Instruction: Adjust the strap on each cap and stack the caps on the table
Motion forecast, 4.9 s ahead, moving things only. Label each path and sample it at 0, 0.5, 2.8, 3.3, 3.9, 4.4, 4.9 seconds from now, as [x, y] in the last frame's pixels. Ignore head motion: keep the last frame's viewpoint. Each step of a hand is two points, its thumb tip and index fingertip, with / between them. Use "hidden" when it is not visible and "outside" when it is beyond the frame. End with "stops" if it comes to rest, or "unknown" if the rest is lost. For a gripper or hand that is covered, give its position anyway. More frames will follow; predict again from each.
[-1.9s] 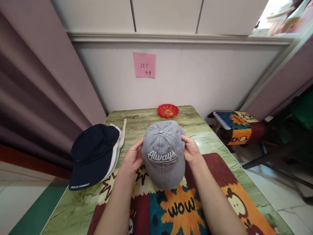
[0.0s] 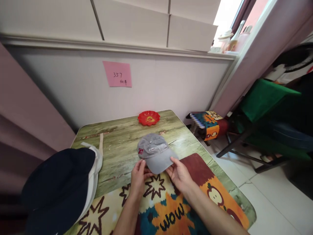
gray Always cap: [156, 153] [181, 114] [185, 141] stops
navy baseball cap: [56, 189] [56, 189] [64, 193] [65, 192] [46, 200] [106, 182] [142, 182]
left hand: [147, 161]/[145, 161] [153, 167]/[151, 163] [44, 179]/[38, 172] [52, 171]/[51, 168] [17, 176]/[17, 176] [69, 169]/[69, 165] [104, 172]/[123, 169]
right hand: [169, 156]/[170, 155] [191, 122]/[192, 121] unknown

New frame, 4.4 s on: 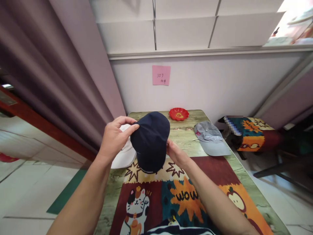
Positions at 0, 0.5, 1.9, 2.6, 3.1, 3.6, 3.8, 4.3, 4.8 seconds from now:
navy baseball cap: [151, 140] [168, 153] [171, 148] [172, 160] [169, 163] [169, 161] [170, 158] [170, 164] [169, 161]
left hand: [138, 125]/[136, 124] [147, 138]/[156, 142] [154, 133]/[157, 132] [164, 146]/[162, 145] [161, 145]/[161, 143] [157, 148]/[157, 148] [159, 149]/[158, 145] [169, 148]/[165, 149] [167, 145]/[165, 147]
right hand: [169, 141]/[160, 137] [186, 132]/[170, 131] [192, 136]/[188, 129] [188, 143]/[188, 143] [181, 148]/[177, 143] [183, 140]/[179, 142] [181, 140]/[176, 144] [165, 147]/[167, 148] [168, 144]/[169, 145]

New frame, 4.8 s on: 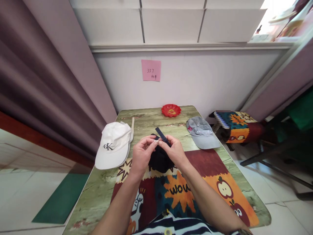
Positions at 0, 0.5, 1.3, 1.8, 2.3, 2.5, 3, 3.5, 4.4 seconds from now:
navy baseball cap: [160, 159] [159, 151] [160, 153] stops
left hand: [157, 142]/[156, 145] [154, 142]/[153, 144] [157, 143]/[154, 145] [158, 145]/[155, 146] [159, 146]/[157, 147] [158, 146]/[156, 146] [159, 147]/[157, 147] [157, 146]/[154, 146] [160, 149]/[160, 142]
right hand: [159, 141]/[160, 142] [166, 141]/[162, 140] [161, 144]/[162, 150] [161, 145]/[161, 148] [164, 147]/[163, 150] [163, 147]/[162, 148] [163, 149]/[162, 151] [165, 149]/[163, 151] [160, 150]/[159, 150]

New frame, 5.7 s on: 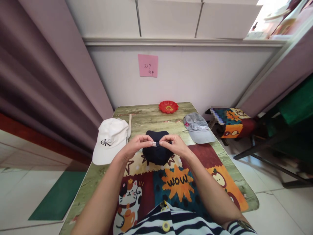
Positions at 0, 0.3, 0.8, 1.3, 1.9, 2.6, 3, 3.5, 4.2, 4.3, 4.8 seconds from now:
navy baseball cap: [158, 149] [158, 150] [158, 149] [158, 149] [157, 151] [153, 150] [152, 155] [154, 153] [155, 146] [156, 146] [157, 145]
left hand: [154, 143]/[154, 145] [154, 144]/[154, 145] [152, 144]/[151, 144] [152, 144]/[151, 144] [138, 161]/[148, 150] [119, 131]/[143, 128] [134, 134]/[144, 127] [136, 135]/[146, 129] [137, 137]/[149, 131] [138, 137]/[150, 132] [141, 137]/[151, 132]
right hand: [160, 143]/[160, 145] [159, 143]/[160, 147] [166, 136]/[163, 144] [167, 142]/[167, 145] [180, 154]/[168, 146] [170, 130]/[165, 130] [172, 132]/[165, 130] [176, 132]/[165, 128] [173, 134]/[162, 131] [174, 134]/[163, 130] [171, 137]/[162, 136]

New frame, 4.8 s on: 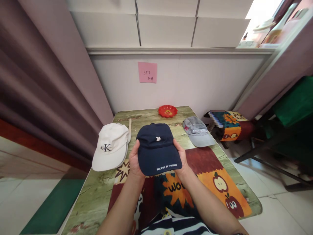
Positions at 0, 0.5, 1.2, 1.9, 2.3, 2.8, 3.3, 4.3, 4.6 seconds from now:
navy baseball cap: [158, 149] [158, 147] [161, 158] [170, 208] outside [162, 182] [174, 153] [199, 129] [199, 131]
left hand: [142, 141]/[152, 137] [141, 140]/[153, 136] [135, 148]/[144, 145] [139, 183]/[146, 179] [143, 219]/[150, 200] [136, 143]/[140, 142] [143, 153]/[152, 155] [160, 164]/[160, 162] [160, 164]/[160, 162]
right hand: [171, 141]/[163, 140] [172, 140]/[164, 139] [183, 140]/[177, 142] [188, 166]/[187, 167] [203, 192]/[185, 187] [194, 200]/[180, 184] [193, 165]/[191, 158] [210, 139]/[210, 138] [209, 142]/[210, 145]

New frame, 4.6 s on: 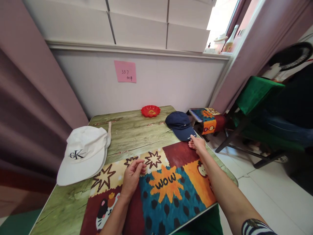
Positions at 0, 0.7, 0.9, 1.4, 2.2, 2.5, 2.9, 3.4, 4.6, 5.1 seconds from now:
white CK cap: [83, 154] [83, 154] [83, 154] [83, 154] [87, 154] [85, 146] [120, 139] [146, 143] [141, 144] [140, 138]
left hand: [143, 163]/[144, 162] [144, 164]/[144, 163] [144, 165]/[145, 165] [127, 156]/[125, 155] [77, 146]/[75, 149] [74, 137]/[72, 140] [106, 128]/[104, 131] [120, 141]/[134, 139] [118, 136]/[134, 128] [119, 136]/[136, 128]
right hand: [190, 135]/[192, 138] [188, 133]/[190, 136] [187, 139]/[187, 143] [152, 136]/[152, 139] [154, 134]/[154, 136] [151, 132]/[150, 134] [145, 130]/[134, 132] [161, 122]/[145, 123] [156, 125]/[142, 128] [151, 128]/[141, 130]

